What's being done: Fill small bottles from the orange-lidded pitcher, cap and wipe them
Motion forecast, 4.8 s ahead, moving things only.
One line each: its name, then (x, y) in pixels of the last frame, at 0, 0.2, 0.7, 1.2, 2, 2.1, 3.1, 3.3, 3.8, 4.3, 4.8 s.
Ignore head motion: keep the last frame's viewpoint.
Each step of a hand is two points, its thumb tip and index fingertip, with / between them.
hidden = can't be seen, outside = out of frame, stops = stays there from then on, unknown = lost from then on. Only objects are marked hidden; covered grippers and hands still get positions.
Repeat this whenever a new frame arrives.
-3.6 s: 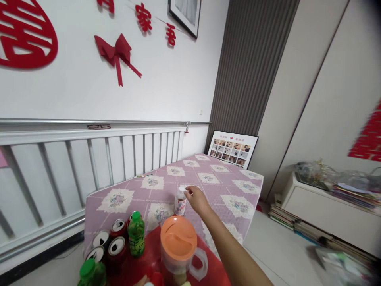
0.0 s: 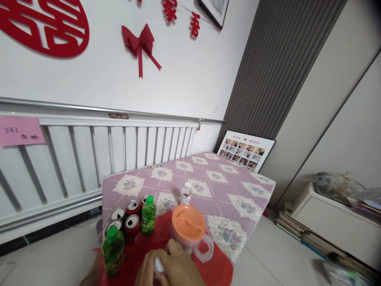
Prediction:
small clear bottle: hidden hidden hidden (160, 273) (157, 274) (158, 274) (150, 263) (151, 263) (152, 262) stops
white bottle cap: (159, 265) (157, 266) (160, 261) (184, 258) (208, 269) (207, 267) (205, 265) stops
right hand: (163, 276)/(156, 262) (160, 278)/(153, 260) (158, 269)/(159, 259) (181, 267)/(180, 244) (206, 266)/(209, 268) (204, 267)/(206, 265) (214, 250)/(211, 244) (209, 241)/(202, 241) (208, 238)/(202, 250) unknown

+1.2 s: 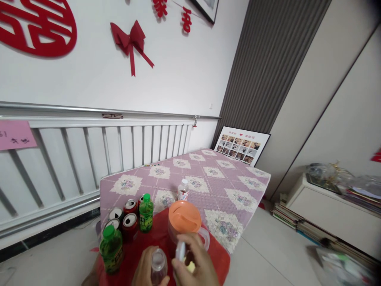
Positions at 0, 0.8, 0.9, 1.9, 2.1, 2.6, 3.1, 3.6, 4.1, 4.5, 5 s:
small clear bottle: (158, 267) (156, 268) (156, 268) (149, 258) (150, 258) (150, 257) (151, 255) stops
white bottle cap: (180, 251) (206, 260) (205, 259) (202, 257) (202, 257) (202, 257) (202, 257) (202, 257) hidden hidden hidden
orange-lidded pitcher: (185, 225) (185, 225) (185, 225) (185, 225) (183, 226) (182, 226) (183, 226) (184, 226) (184, 240) (180, 249) (172, 252)
left hand: (158, 272)/(156, 248) (159, 274)/(155, 250) (160, 274)/(155, 249) (153, 265)/(149, 242) stops
right hand: (178, 259)/(176, 238) (203, 257)/(206, 259) (202, 259)/(204, 256) (210, 242)/(207, 237) (205, 233)/(199, 234) (203, 230)/(198, 242) unknown

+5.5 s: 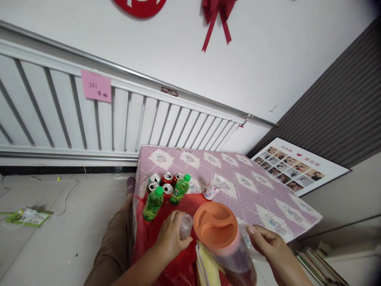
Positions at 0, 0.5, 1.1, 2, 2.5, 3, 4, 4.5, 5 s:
orange-lidded pitcher: (224, 242) (221, 241) (223, 242) (227, 243) (229, 243) (229, 243) (233, 244) stops
right hand: (244, 225)/(251, 244) (239, 224)/(245, 241) (240, 223)/(245, 241) (246, 222)/(247, 239) (246, 222)/(251, 240) (247, 221)/(254, 241) (249, 220)/(256, 241) stops

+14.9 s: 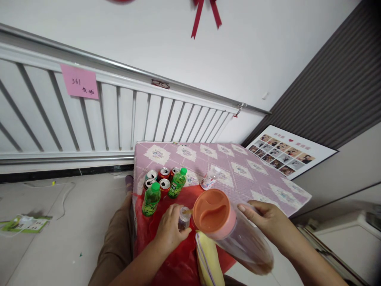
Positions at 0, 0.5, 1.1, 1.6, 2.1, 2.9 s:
white bottle cap: hidden hidden (232, 241) hidden hidden (223, 240)
orange-lidded pitcher: (231, 230) (223, 232) (223, 211) (211, 196) (209, 197) (206, 199)
right hand: (237, 204)/(249, 221) (237, 210)/(249, 228) (253, 203)/(254, 220) (233, 199)/(229, 211) unknown

